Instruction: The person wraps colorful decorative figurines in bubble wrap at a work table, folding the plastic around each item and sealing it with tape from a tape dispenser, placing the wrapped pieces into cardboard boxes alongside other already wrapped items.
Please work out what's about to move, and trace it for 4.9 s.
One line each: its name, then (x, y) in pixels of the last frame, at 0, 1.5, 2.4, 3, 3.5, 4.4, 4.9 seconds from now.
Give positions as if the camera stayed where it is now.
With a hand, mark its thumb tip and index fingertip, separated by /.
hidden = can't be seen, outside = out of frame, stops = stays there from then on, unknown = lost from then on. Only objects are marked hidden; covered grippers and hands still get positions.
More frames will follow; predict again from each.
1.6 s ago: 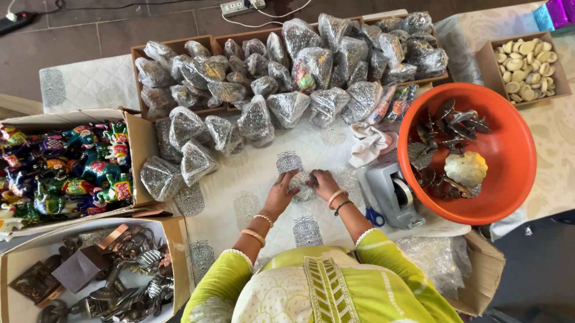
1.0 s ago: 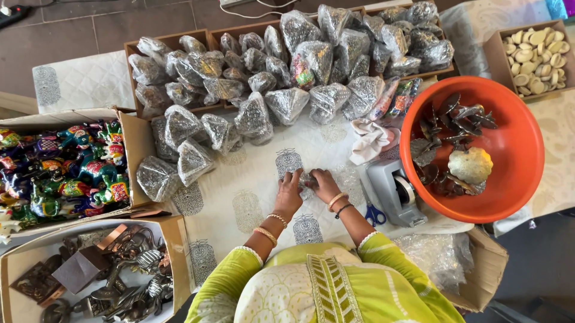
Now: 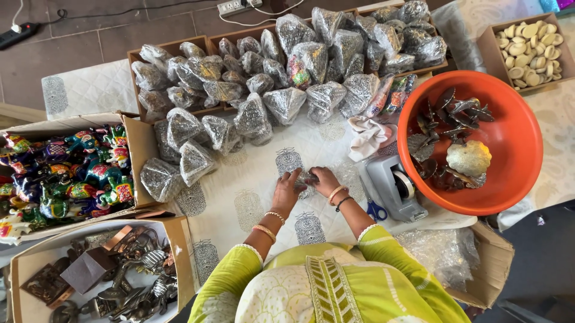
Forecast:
left hand: (305, 189)/(300, 167) (303, 179)/(300, 169) (302, 192)/(308, 182) (304, 193)/(307, 182) (307, 190)/(304, 174) stops

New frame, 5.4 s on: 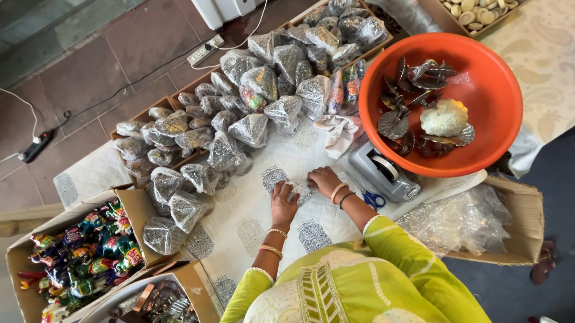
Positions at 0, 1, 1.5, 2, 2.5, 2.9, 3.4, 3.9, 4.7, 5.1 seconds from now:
clear bubble wrap sheet: (304, 191) (312, 190) (312, 188) (313, 188) (313, 188) (314, 187) (317, 184) stops
right hand: (307, 184)/(311, 182) (325, 179)/(324, 178) (325, 171)/(323, 171) (325, 177)/(325, 174) (329, 172)/(325, 171) (324, 166)/(325, 162) (319, 193)/(318, 196) (328, 185)/(326, 187) (377, 210)/(373, 199) (363, 207)/(364, 188)

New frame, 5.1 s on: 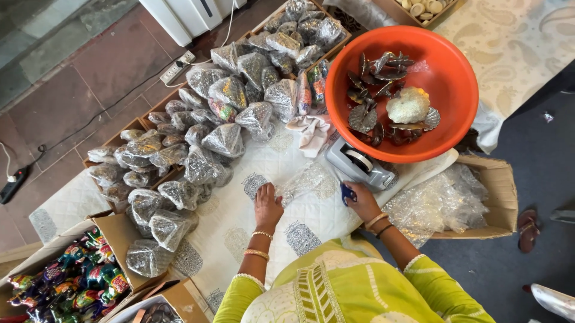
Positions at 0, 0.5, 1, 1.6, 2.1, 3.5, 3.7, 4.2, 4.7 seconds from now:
clear bubble wrap sheet: (302, 185) (302, 183) (297, 186) (296, 188) (297, 185) (294, 187) (292, 188) (293, 189) (289, 195)
blue-handled scissors: (345, 191) (337, 217) (323, 204) (320, 201) (316, 194) (313, 187) (312, 184) (317, 186) (316, 189)
clear bubble wrap offcut: hidden hidden hidden hidden hidden hidden (313, 168) (313, 168) (347, 189)
left hand: (280, 198)/(273, 186) (281, 197)/(274, 184) (278, 197)/(284, 175) (275, 198)/(292, 180) stops
right hand: (345, 202)/(344, 183) (333, 222)/(332, 212) (319, 207)/(318, 204) (320, 207)/(318, 202) (312, 198)/(313, 198) (309, 193)/(310, 191) (310, 194)/(313, 191) (326, 198)/(321, 182) (315, 171)/(312, 163)

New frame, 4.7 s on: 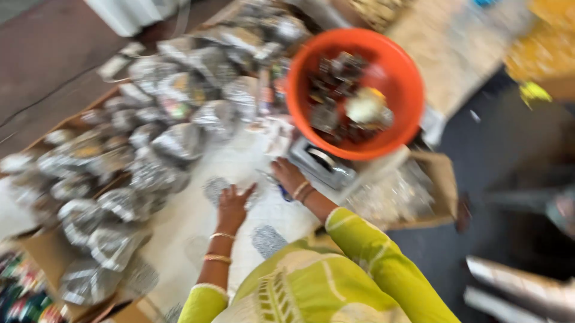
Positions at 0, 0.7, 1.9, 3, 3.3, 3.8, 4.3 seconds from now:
clear bubble wrap offcut: (308, 188) (353, 213) hidden hidden hidden hidden hidden
left hand: (239, 202)/(255, 183) (239, 201)/(250, 183) (240, 205)/(238, 186) (245, 206)/(238, 188) (244, 205)/(245, 189) (245, 207)/(246, 194) (247, 206)/(246, 194)
right hand: (277, 172)/(273, 164) (351, 216)/(352, 210) (294, 208)/(293, 200) (247, 191)/(251, 186) (249, 190)/(250, 184) (262, 185)/(255, 175) (257, 187)/(252, 181)

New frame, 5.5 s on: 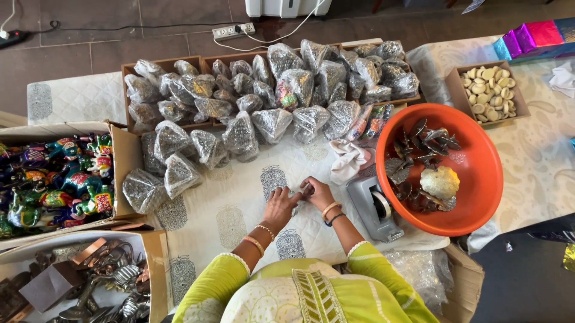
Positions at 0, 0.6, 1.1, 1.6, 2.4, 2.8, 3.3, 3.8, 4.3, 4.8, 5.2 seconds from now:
small dark figurine: (305, 191) (302, 194) (309, 199) (310, 198) (310, 200) (305, 200) (306, 199) (305, 194) (309, 203) stops
clear bubble wrap sheet: (299, 197) (299, 198) (304, 203) (305, 203) (307, 205) (303, 204) (304, 202) (304, 200) (306, 206) stops
left hand: (294, 202)/(299, 195) (293, 204)/(299, 199) (298, 206)/(305, 199) (301, 207)/(307, 200) (303, 206)/(308, 198) (300, 207)/(305, 193) (302, 205)/(306, 196) (301, 202)/(306, 193) (301, 207)/(307, 201) stops
right hand: (302, 197)/(302, 187) (302, 196)/(299, 188) (307, 197)/(305, 193) (309, 200)/(308, 193) (313, 204)/(316, 195) (306, 205)/(308, 194) (307, 205)/(308, 200) (306, 200)/(307, 192) (306, 209)/(307, 200) (308, 210)/(308, 208) (307, 204)/(306, 197)

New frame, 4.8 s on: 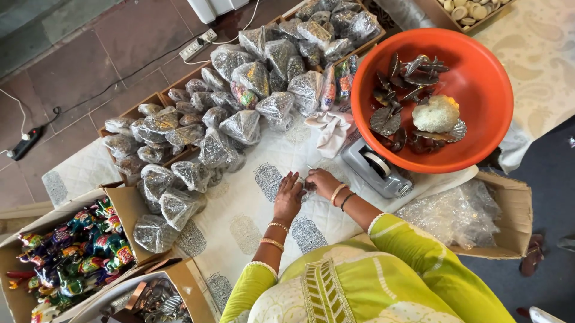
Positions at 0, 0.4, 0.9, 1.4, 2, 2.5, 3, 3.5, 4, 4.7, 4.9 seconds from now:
right hand: (312, 189)/(311, 187) (307, 185)/(303, 179) (313, 184)/(312, 179) (309, 192)/(305, 185) (306, 188)/(301, 178) (307, 188)/(306, 186) (308, 185)/(307, 183) (305, 191)/(307, 180) (303, 190)/(307, 180) (306, 189)/(307, 177) (305, 190)/(307, 185)

